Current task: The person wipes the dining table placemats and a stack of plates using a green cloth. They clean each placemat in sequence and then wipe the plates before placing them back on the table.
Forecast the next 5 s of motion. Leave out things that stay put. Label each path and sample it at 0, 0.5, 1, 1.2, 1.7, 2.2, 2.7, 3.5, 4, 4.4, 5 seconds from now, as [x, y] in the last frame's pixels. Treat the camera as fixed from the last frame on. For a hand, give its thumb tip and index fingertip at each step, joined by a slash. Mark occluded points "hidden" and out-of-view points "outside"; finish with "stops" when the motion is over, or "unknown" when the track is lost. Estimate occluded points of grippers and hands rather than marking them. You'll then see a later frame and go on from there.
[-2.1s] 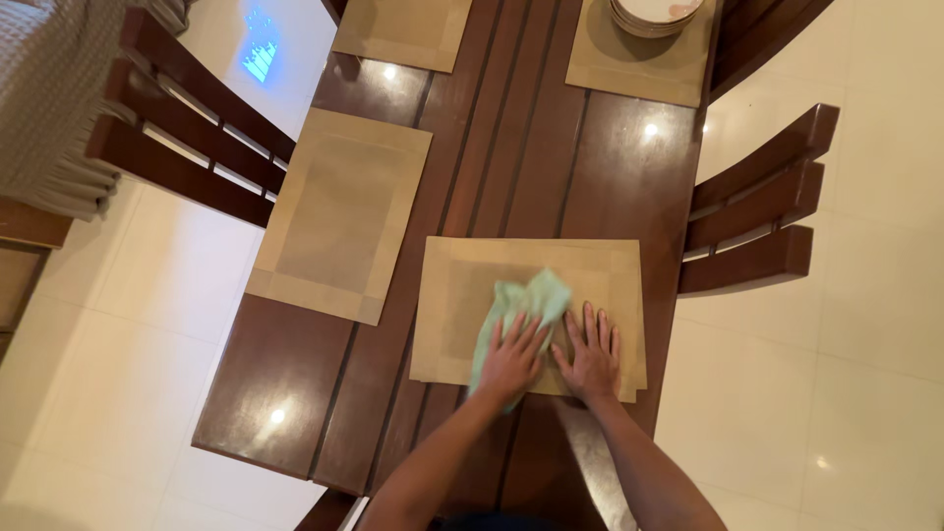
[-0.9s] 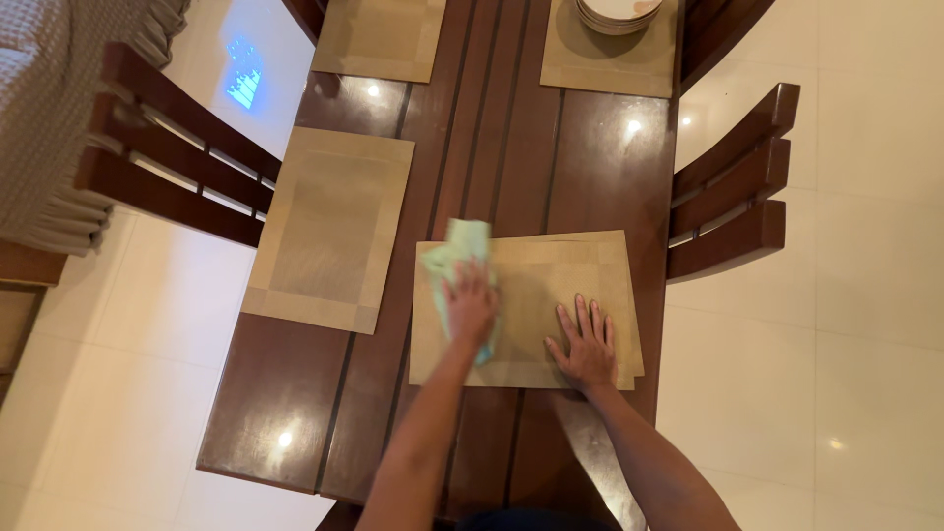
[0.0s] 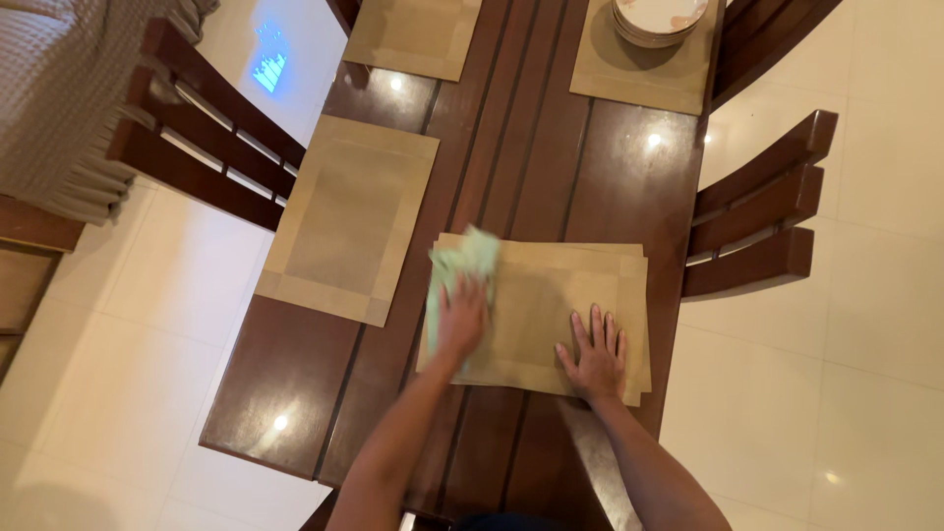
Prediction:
light green cloth: [462, 280] [463, 260] [480, 326] [447, 273] [488, 330] [507, 298] [449, 280] [516, 357] [572, 330] [508, 327] [506, 323]
left hand: [485, 308]/[481, 279] [493, 274]/[484, 246] [498, 355]/[494, 320] [474, 288]/[467, 261] [504, 361]/[506, 328] [528, 324]/[529, 294] [476, 290]/[467, 262] [501, 360]/[509, 337] [513, 351]/[511, 329] [486, 358]/[476, 330] [486, 357]/[476, 325]
right hand: [558, 346]/[575, 312] [557, 347]/[572, 312] [556, 347]/[571, 311] [556, 350]/[572, 315] [555, 349]/[572, 314] [554, 351]/[570, 316] [554, 352]/[569, 317] [566, 352]/[576, 320] [585, 339]/[579, 322] [497, 362]/[496, 331] [491, 364]/[492, 334]

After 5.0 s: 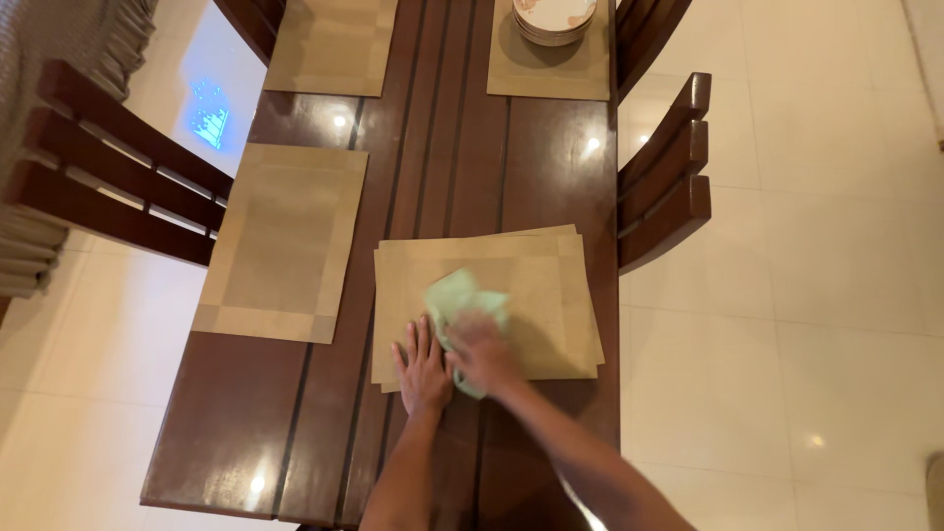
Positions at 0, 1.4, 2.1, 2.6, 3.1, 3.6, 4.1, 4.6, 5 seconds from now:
light green cloth: [465, 317] [462, 311] [469, 287] [447, 300] [489, 286] [559, 282] [542, 291] [472, 313] [505, 271]
right hand: [454, 358]/[452, 329] [461, 340]/[457, 320] [471, 314]/[460, 298] [446, 335]/[440, 314] [483, 311]/[478, 305] [541, 298]/[545, 278] [538, 313]/[537, 291] [475, 337]/[468, 323] [492, 291]/[492, 275]

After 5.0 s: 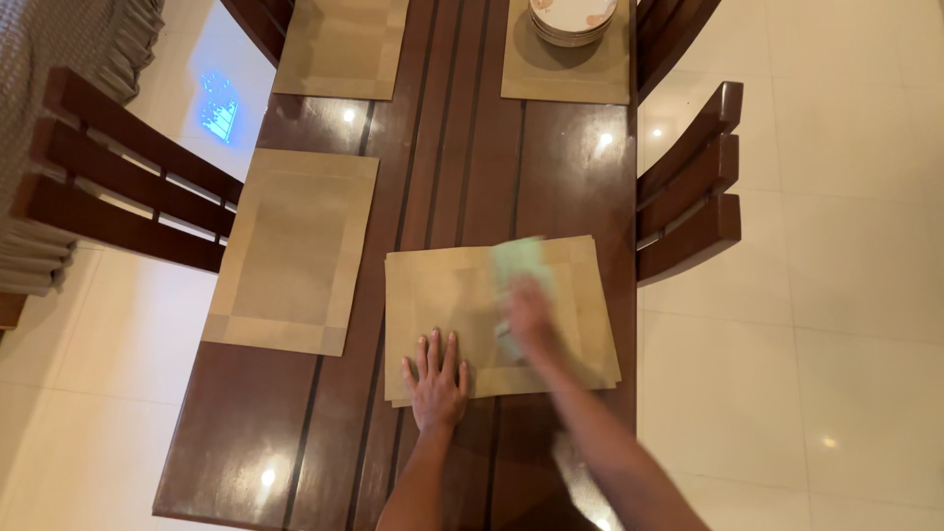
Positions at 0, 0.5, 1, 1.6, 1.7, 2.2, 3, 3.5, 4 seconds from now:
light green cloth: [521, 280] [556, 253] [496, 291] [510, 356] [568, 358] [644, 445] [592, 401] [608, 353] [500, 340]
tan woven placemat: [497, 317] [497, 317] [497, 317] [497, 317] [497, 317] [500, 347] [468, 375] [505, 333] [501, 319]
left hand: [463, 364]/[450, 333] [461, 364]/[447, 334] [459, 363]/[446, 333] [468, 373]/[450, 340] [474, 384]/[453, 346] [466, 413]/[477, 382] [459, 381]/[455, 348] [463, 294]/[463, 272] [504, 352]/[493, 333]
right hand: [507, 300]/[508, 284] [549, 271]/[546, 259] [504, 312]/[497, 297] [516, 388]/[509, 367] [567, 383]/[564, 362] [673, 432]/[668, 418] [597, 373]/[604, 347] [610, 320]/[613, 312] [521, 345]/[500, 333]

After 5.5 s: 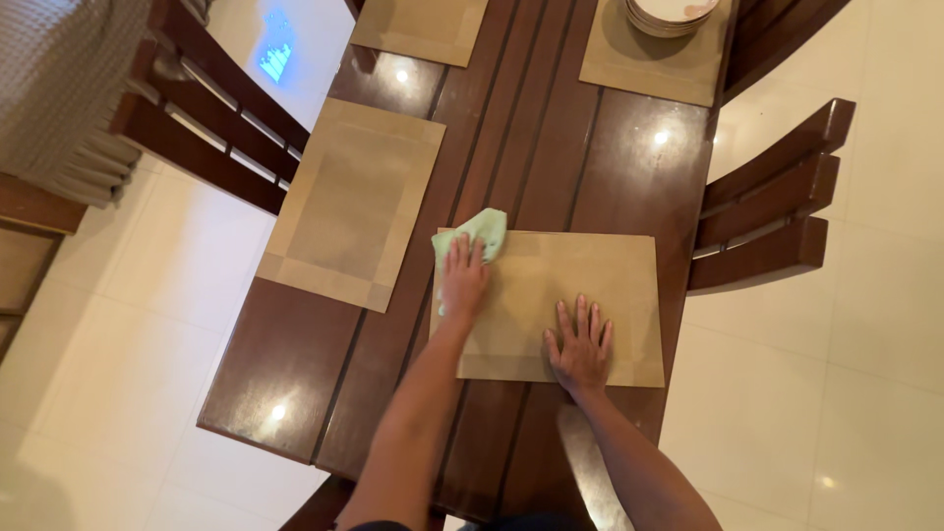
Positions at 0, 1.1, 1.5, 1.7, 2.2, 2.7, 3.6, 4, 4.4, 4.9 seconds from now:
light green cloth: [469, 248] [481, 329] [519, 292] [503, 369] [523, 334] [509, 310] [632, 270] [479, 301] [610, 250] [506, 259]
left hand: [485, 268]/[477, 243] [475, 353]/[484, 327] [525, 319]/[533, 293] [508, 401]/[520, 377] [502, 328]/[525, 315] [476, 347]/[470, 313] [496, 356]/[474, 312] [493, 360]/[473, 317] [496, 358]/[479, 316] [497, 358]/[481, 314]
right hand: [548, 334]/[563, 303] [553, 336]/[569, 306] [551, 342]/[565, 311] [549, 342]/[562, 311] [528, 343]/[538, 314] [516, 343]/[524, 315] [624, 295]/[636, 272] [485, 335]/[484, 310] [601, 274]/[608, 256] [526, 275]/[527, 256]

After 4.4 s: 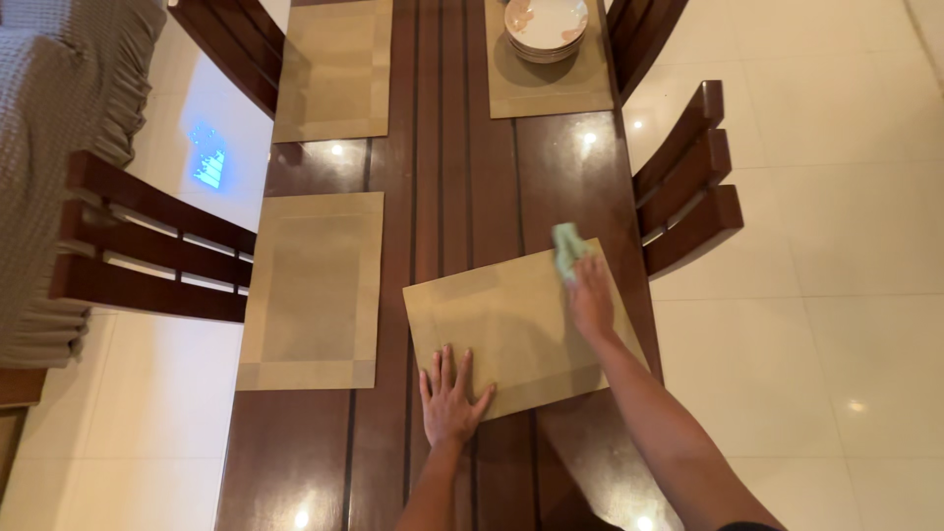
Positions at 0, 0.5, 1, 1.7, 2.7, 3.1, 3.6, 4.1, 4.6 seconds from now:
light green cloth: [569, 257] [479, 290] [463, 340] [476, 356] [510, 306] [474, 280] [536, 252] [627, 385] [623, 414]
left hand: [493, 387]/[466, 350] [494, 386]/[467, 348] [487, 380]/[468, 352] [477, 381]/[465, 353] [475, 381]/[468, 350] [477, 376]/[468, 346] [475, 381]/[468, 347] [484, 385]/[462, 350] [454, 355]/[398, 340]
right hand: [568, 280]/[570, 263] [501, 300]/[498, 283] [491, 362]/[481, 342] [494, 387]/[480, 369] [531, 316]/[530, 300] [496, 312]/[491, 290] [554, 266]/[552, 249] [640, 395]/[635, 369] [615, 345]/[622, 327]

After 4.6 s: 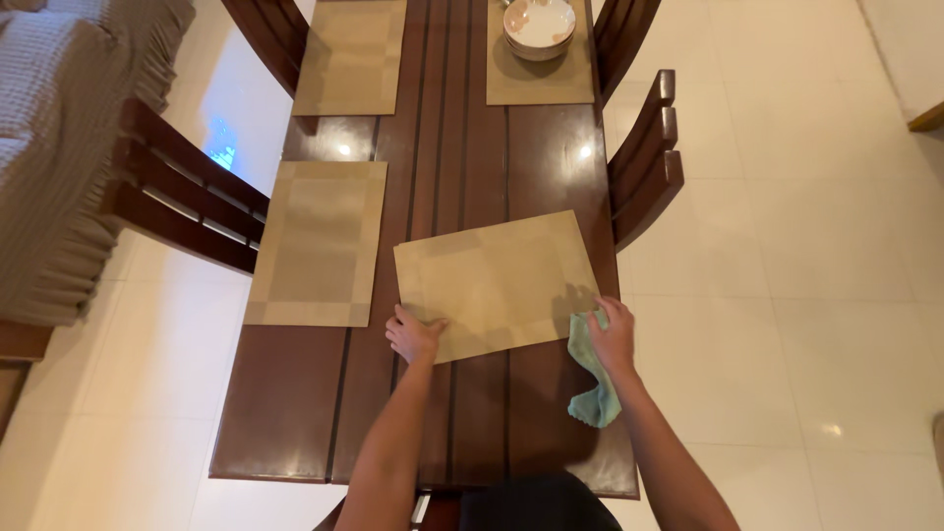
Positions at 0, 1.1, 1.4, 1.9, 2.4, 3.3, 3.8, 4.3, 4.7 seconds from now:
light green cloth: [593, 369] [592, 371] [577, 370] [593, 349] stops
tan woven placemat: [497, 285] [463, 347] [424, 387] [396, 391] [417, 385] [435, 395] [447, 378] [453, 372] [459, 385]
tan woven placemat: hidden [515, 284] [515, 284] [515, 284] [519, 249] [506, 222] stops
left hand: [446, 324]/[396, 308] [432, 356]/[399, 316] [355, 418]/[332, 375] [315, 424]/[310, 393] [332, 416]/[332, 387] [365, 432]/[338, 385] [380, 412]/[361, 370] [385, 406]/[368, 363] [396, 407]/[380, 366]
right hand: [590, 315]/[597, 299] [564, 341]/[534, 350] [527, 353]/[513, 360] [511, 349]/[523, 341] [497, 310]/[504, 289] [493, 413]/[509, 376] [507, 393]/[525, 355] [512, 389]/[532, 351] [523, 395]/[543, 363]

